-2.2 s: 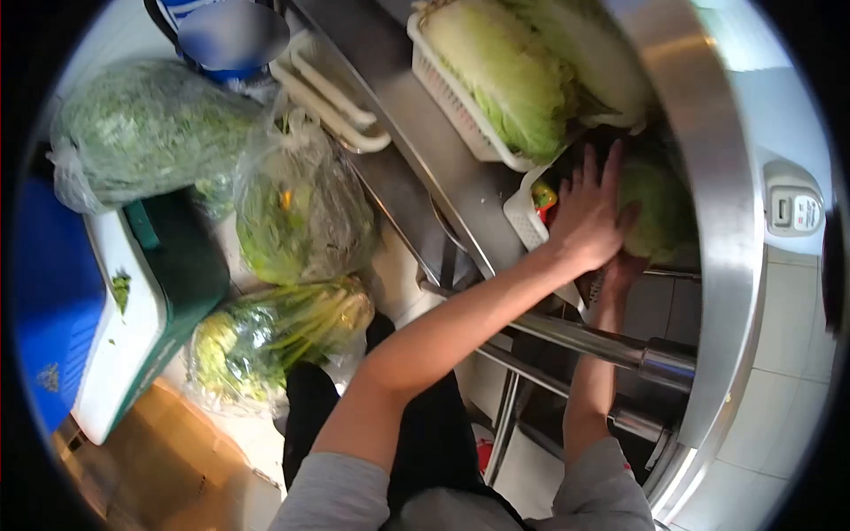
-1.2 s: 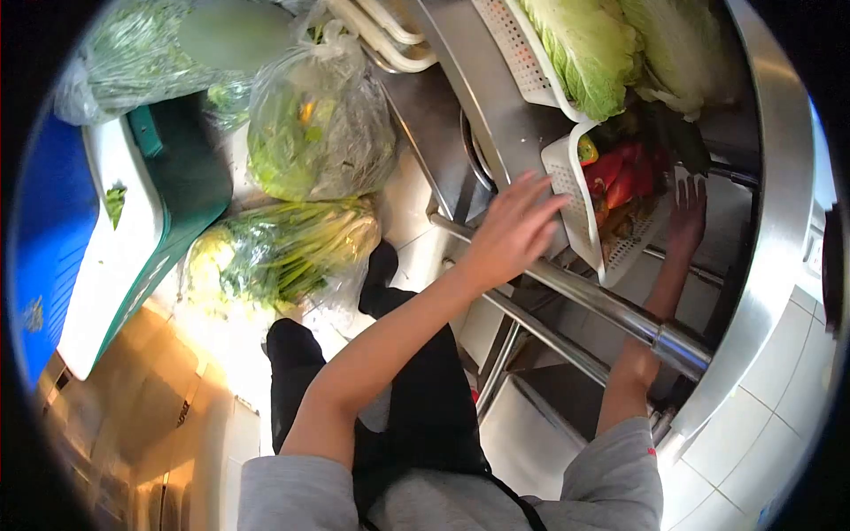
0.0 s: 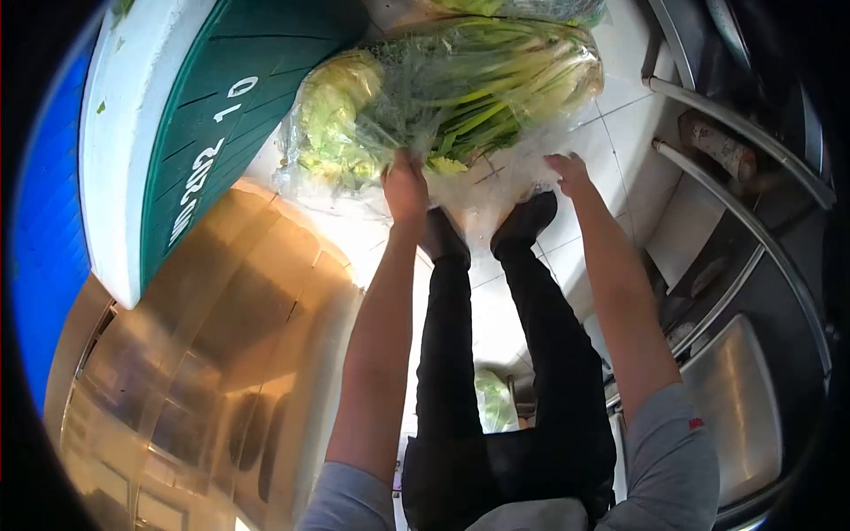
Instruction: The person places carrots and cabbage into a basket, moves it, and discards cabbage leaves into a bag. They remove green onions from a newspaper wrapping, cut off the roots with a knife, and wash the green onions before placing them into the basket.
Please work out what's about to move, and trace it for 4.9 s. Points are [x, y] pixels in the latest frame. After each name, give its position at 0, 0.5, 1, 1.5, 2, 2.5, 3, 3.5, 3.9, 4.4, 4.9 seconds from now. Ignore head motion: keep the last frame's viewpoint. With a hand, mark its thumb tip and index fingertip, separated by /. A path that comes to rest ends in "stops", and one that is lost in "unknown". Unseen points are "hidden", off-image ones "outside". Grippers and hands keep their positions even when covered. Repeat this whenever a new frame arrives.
clear bag of celery and greens: [445, 106] [567, 114] [730, 296] hidden hidden hidden hidden hidden hidden hidden hidden
left hand: [420, 164]/[408, 156] [394, 70]/[409, 83] [664, 318]/[643, 303] unknown
right hand: [547, 153]/[567, 157] [636, 194]/[630, 202] [687, 343]/[673, 343] unknown

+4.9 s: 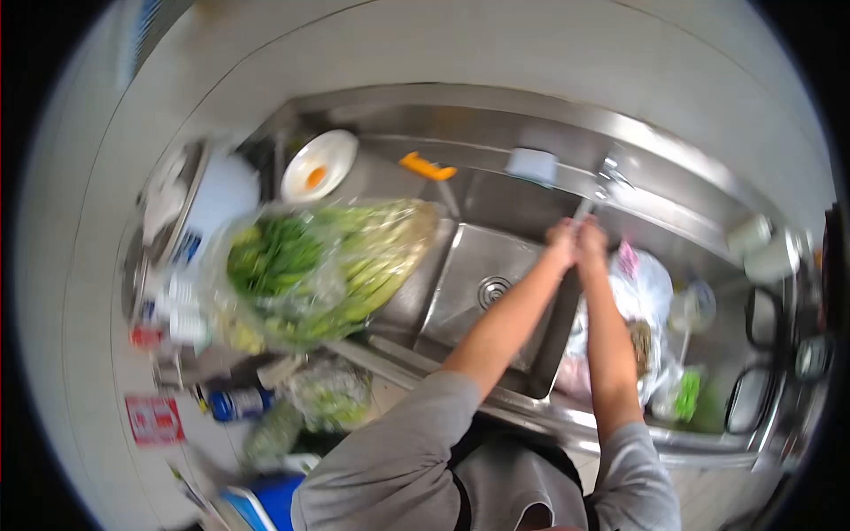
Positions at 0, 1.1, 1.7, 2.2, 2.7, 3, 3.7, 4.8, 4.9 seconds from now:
clear bag of celery and greens: [319, 272] [319, 272] [319, 272] [295, 269] [310, 270] [283, 280] [270, 253] [285, 255] [282, 268]
beige cleaning rag: [289, 229] [289, 229] [289, 229] [289, 229] [289, 229] [289, 229] hidden [366, 305] [383, 327]
left hand: [565, 219]/[576, 219] [486, 272]/[481, 257] [308, 260]/[280, 209] [306, 274]/[278, 237] [225, 279]/[218, 274] [153, 272]/[155, 261] [148, 246]/[152, 238] [215, 241]/[220, 240] [238, 249]/[243, 250]
right hand: [589, 215]/[579, 216] [612, 187]/[597, 188] [455, 232]/[469, 208] [299, 258]/[288, 245] [393, 239]/[423, 213] [353, 252]/[383, 212] [321, 212]/[322, 199] [377, 313]/[372, 308] [398, 323]/[395, 318]

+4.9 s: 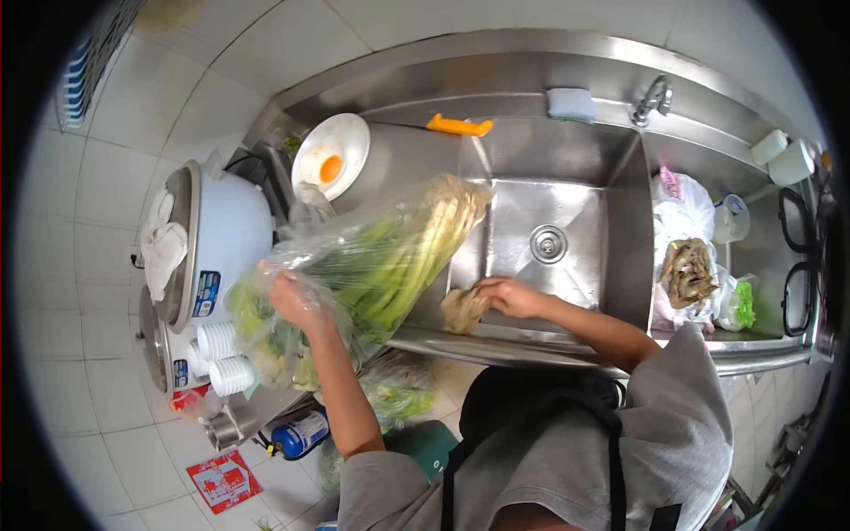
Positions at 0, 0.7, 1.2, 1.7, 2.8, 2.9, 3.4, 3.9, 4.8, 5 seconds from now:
beige cleaning rag: [462, 309] [625, 182] [630, 212] [629, 196] [636, 173] [637, 170] [550, 242] [541, 255] [564, 263] [577, 252]
left hand: [281, 273]/[288, 272] [579, 321]/[582, 237] [626, 181]/[625, 176] [626, 156]/[628, 152] [643, 150]/[641, 141] [641, 146]/[638, 137] [546, 220]/[552, 220] [547, 238]/[542, 233] [617, 289]/[614, 279] [625, 286]/[624, 277]
right hand: [486, 301]/[479, 296] [628, 190]/[620, 184] [664, 108]/[662, 94] [631, 144]/[630, 138] [673, 84]/[660, 84] [680, 100]/[664, 99] [564, 218]/[563, 214] [552, 237]/[547, 233] [565, 277]/[558, 274] [577, 252]/[571, 250]

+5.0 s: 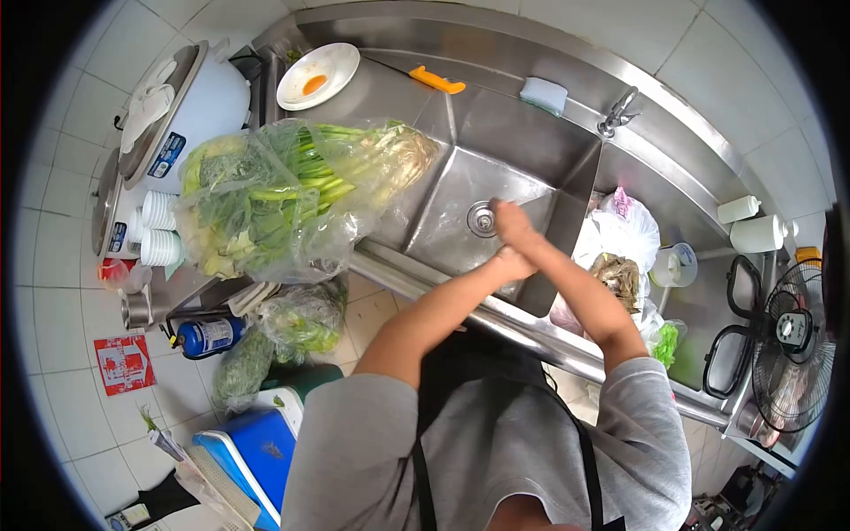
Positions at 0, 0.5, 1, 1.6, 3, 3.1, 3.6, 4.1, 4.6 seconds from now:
beige cleaning rag: [501, 219] [505, 233] [331, 132] stops
bunch of green onions: [147, 417] [147, 417] [147, 417] hidden [77, 399] [105, 318] [590, 211] [602, 180] [551, 215]
printed newspaper wrapping: [167, 447] [167, 447] [167, 447] [183, 457] [166, 330] [234, 308] [509, 224] [509, 216] [511, 269]
left hand: [538, 265]/[540, 257] [484, 226]/[473, 213] [269, 381]/[267, 372] [187, 447]/[179, 452] [113, 408]/[107, 359] [168, 355]/[185, 301] [482, 247]/[490, 195] [518, 219]/[515, 204] [525, 250]/[516, 245]
right hand: [498, 213]/[495, 211] [499, 240]/[486, 223] [250, 162]/[224, 119] [212, 399]/[202, 381] [249, 386]/[231, 340] [350, 320]/[304, 271] [557, 235]/[511, 200] [571, 188]/[549, 182] [604, 166]/[581, 156]

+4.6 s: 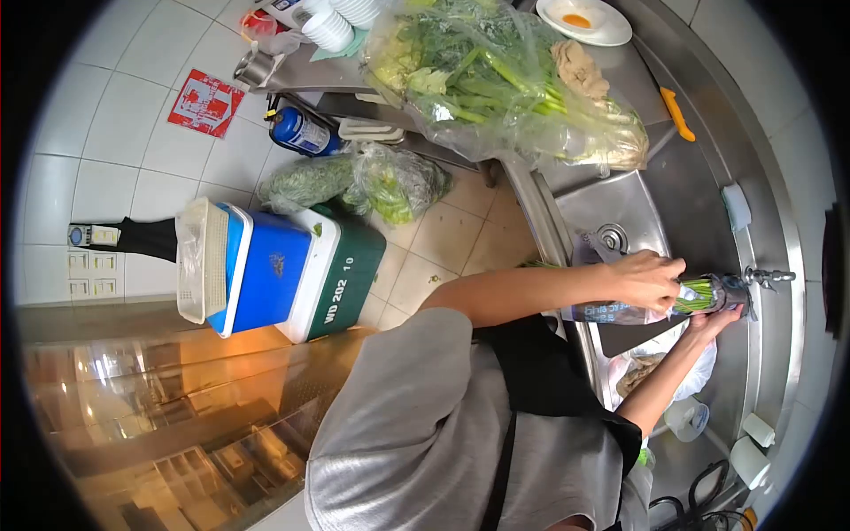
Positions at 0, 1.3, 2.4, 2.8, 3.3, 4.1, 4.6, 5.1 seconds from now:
bunch of green onions: [691, 296] [653, 330] [623, 403] [618, 405] [642, 400] [653, 296] [655, 287] [659, 272]
printed newspaper wrapping: [631, 303] [744, 282] [712, 392] [713, 412] [739, 405] [734, 251] [705, 265] [711, 253]
left hand: [666, 303]/[663, 292] [734, 244]/[733, 244] [777, 271]/[783, 268] [778, 301]/[789, 279] [816, 301]/[818, 283] [735, 228]/[731, 227] [702, 224]/[702, 236] [724, 237]/[714, 239]
right hand: [740, 301]/[732, 277] [748, 287]/[731, 271] [717, 448]/[720, 426] [705, 464]/[710, 444] [731, 449]/[731, 426] [692, 284]/[735, 278] [729, 273]/[729, 267] [732, 270]/[730, 268]

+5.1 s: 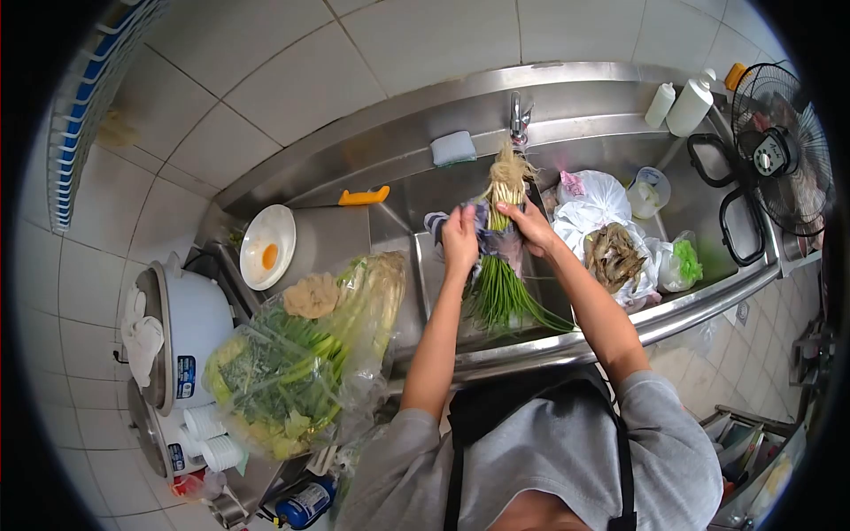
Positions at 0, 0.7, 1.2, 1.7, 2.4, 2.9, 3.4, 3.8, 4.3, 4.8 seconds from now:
bunch of green onions: [502, 259] [488, 263] [490, 241] [492, 244] [489, 268] [490, 285] stops
printed newspaper wrapping: [481, 236] [478, 237] [468, 251] [452, 259] [418, 247] [478, 233] [601, 227] [757, 280] [769, 348] [702, 309]
left hand: [469, 207]/[472, 213] [446, 218]/[467, 221] [451, 213]/[449, 226] [477, 252]/[478, 232] [388, 228]/[392, 233] [463, 211]/[463, 213] [631, 268]/[632, 225] [759, 317]/[769, 299] [757, 318]/[754, 309] [693, 328]/[688, 325]
right hand: [500, 204]/[502, 193] [496, 189]/[497, 194] [514, 210]/[486, 216] [488, 219]/[495, 213] [498, 233]/[516, 228] [524, 247]/[520, 245] [635, 229]/[623, 224] [765, 309]/[759, 298] [771, 353]/[772, 353] [699, 335]/[697, 332]

